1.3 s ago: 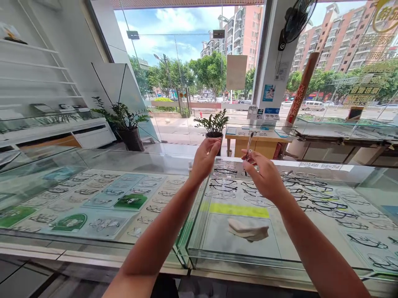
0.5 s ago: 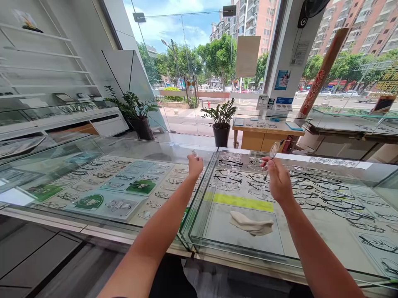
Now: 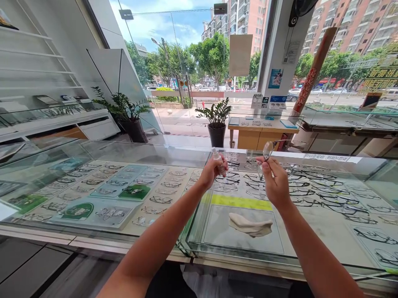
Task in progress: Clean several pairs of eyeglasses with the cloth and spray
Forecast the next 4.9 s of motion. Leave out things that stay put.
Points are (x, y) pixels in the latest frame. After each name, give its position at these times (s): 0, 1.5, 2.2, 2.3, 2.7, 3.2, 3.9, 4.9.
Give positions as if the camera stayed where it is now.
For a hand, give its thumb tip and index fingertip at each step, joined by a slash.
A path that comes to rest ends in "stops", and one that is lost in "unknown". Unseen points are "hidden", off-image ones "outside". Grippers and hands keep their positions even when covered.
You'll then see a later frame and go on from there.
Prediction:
thin-rimmed eyeglasses: (266, 159) (246, 170) (255, 164) (255, 164) (255, 164) (258, 162) (268, 155) (247, 170)
small spray bottle: (218, 162) (228, 168) (190, 156) (187, 155) (187, 158) (188, 159) stops
beige cleaning cloth: (250, 224) (250, 224) (250, 224) (250, 224) (250, 224) (250, 224) (260, 221) (229, 170)
left hand: (223, 160)/(222, 159) (234, 164)/(230, 176) unknown
right hand: (264, 164)/(255, 159) (248, 169)/(239, 174) (257, 163)/(248, 167) (257, 163)/(249, 167) (258, 162)/(249, 166) (261, 160)/(252, 164) (271, 155)/(262, 158) (247, 169)/(240, 176)

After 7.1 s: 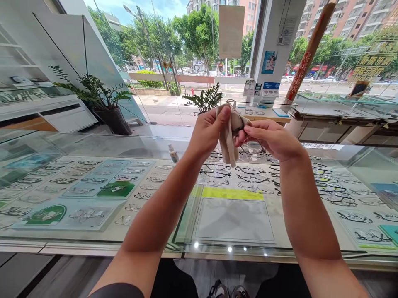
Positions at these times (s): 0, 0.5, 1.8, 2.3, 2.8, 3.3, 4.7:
thin-rimmed eyeglasses: (244, 130) (247, 131) (247, 130) (244, 129) (249, 130) (242, 128) (250, 108)
beige cleaning cloth: (229, 134) (232, 134) (232, 136) (229, 135) (232, 135) (228, 132) (238, 146)
left hand: (232, 107)/(232, 124) (245, 133)/(240, 125) (243, 136)/(241, 125) (244, 123)/(237, 126) (243, 131)/(241, 123) (227, 102)/(234, 116) (248, 129)/(252, 129)
right hand: (243, 128)/(240, 141) (247, 128)/(245, 141) (247, 130)/(246, 142) (242, 131)/(241, 144) (249, 128)/(247, 142) (243, 122)/(239, 136) (256, 101)/(247, 111)

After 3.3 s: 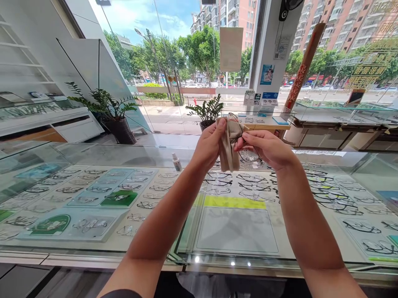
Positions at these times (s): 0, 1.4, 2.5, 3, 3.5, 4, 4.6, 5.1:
thin-rimmed eyeglasses: (242, 139) (249, 121) stops
beige cleaning cloth: (229, 143) (238, 156) (239, 156) (236, 156) (237, 156) (237, 154) (239, 156) (234, 154)
left hand: (228, 117)/(234, 128) (247, 140)/(251, 140) (249, 133)/(248, 140) (247, 130)/(246, 139) (251, 144)/(251, 137) (251, 137)/(248, 136) (246, 128)/(245, 137) (243, 125)/(243, 138)
right hand: (242, 134)/(239, 146) (254, 115)/(246, 123) (254, 115)/(245, 124) (247, 120)/(235, 129) (254, 115)/(243, 124) (249, 117)/(239, 125) (247, 122)/(233, 125) (248, 121)/(235, 123)

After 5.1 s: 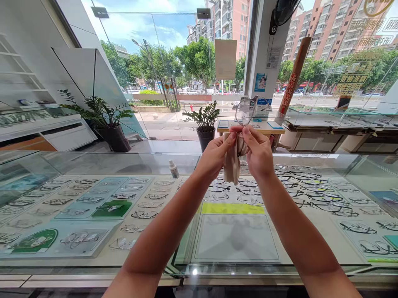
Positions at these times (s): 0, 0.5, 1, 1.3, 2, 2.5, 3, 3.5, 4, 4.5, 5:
thin-rimmed eyeglasses: (243, 127) (244, 126) (245, 125) (247, 125) (240, 128) (247, 124) (241, 127) (261, 123) (251, 125) (252, 122) (258, 125)
beige cleaning cloth: (231, 160) (233, 162) (235, 162) (237, 162) (231, 159) (234, 159) (233, 161) (224, 179) (240, 153) (244, 149) (234, 215)
left hand: (239, 132)/(240, 144) (244, 140)/(242, 143) (244, 143)/(241, 141) (245, 144)/(244, 139) (242, 135)/(240, 141) (249, 150)/(244, 139) (237, 131)/(237, 141) (249, 157)/(235, 168) (234, 132)/(225, 141) (246, 139)/(237, 148) (251, 211)/(247, 206)
right hand: (243, 128)/(231, 130) (243, 128)/(234, 129) (247, 126)/(236, 128) (249, 124)/(238, 126) (239, 131)/(228, 130) (249, 125)/(237, 126) (239, 130)/(229, 129) (268, 117)/(255, 123) (248, 127)/(238, 132) (249, 129)/(241, 129) (261, 125)/(252, 133)

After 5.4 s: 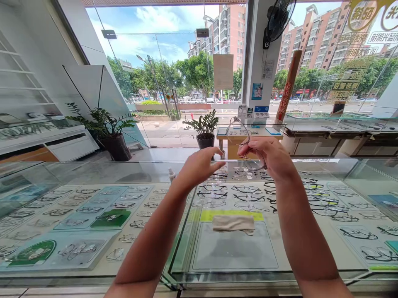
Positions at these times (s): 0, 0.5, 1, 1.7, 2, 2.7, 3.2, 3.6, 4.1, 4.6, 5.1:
thin-rimmed eyeglasses: (246, 145) (244, 157) (243, 160) (224, 129) (224, 130) (229, 130) (230, 131) (231, 132) (232, 133) (234, 132) (236, 131)
left hand: (227, 165)/(224, 157) (238, 167)/(230, 131) (233, 171)/(229, 136) (218, 140)/(196, 121) (218, 140)/(198, 122) (219, 140)/(204, 127) (218, 140)/(206, 128) (221, 142)/(208, 130) (222, 143)/(208, 129) (222, 143)/(209, 126) (221, 143)/(210, 125)
right hand: (248, 143)/(242, 153) (245, 156)/(244, 171) (246, 158)/(242, 168) (236, 142)/(248, 121) (238, 140)/(249, 123) (240, 140)/(255, 127) (242, 139)/(255, 127) (246, 140)/(254, 128) (245, 143)/(252, 131) (243, 143)/(254, 131) (246, 143)/(256, 130)

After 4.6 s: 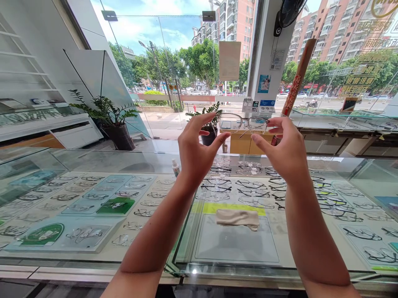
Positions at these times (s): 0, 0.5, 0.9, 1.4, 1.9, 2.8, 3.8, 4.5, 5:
left hand: (232, 135)/(218, 115) (230, 134)/(219, 113) (231, 136)/(219, 115) (229, 137)/(218, 116) (232, 137)/(213, 113) (230, 136)/(211, 109) (235, 137)/(211, 114) (232, 136)/(209, 111) (233, 137)/(216, 116)
right hand: (253, 136)/(266, 123) (256, 136)/(268, 122) (256, 137)/(270, 120) (255, 139)/(270, 122) (257, 139)/(275, 118) (257, 138)/(282, 114) (252, 139)/(269, 120) (273, 121)/(273, 123) (275, 123)/(276, 124)

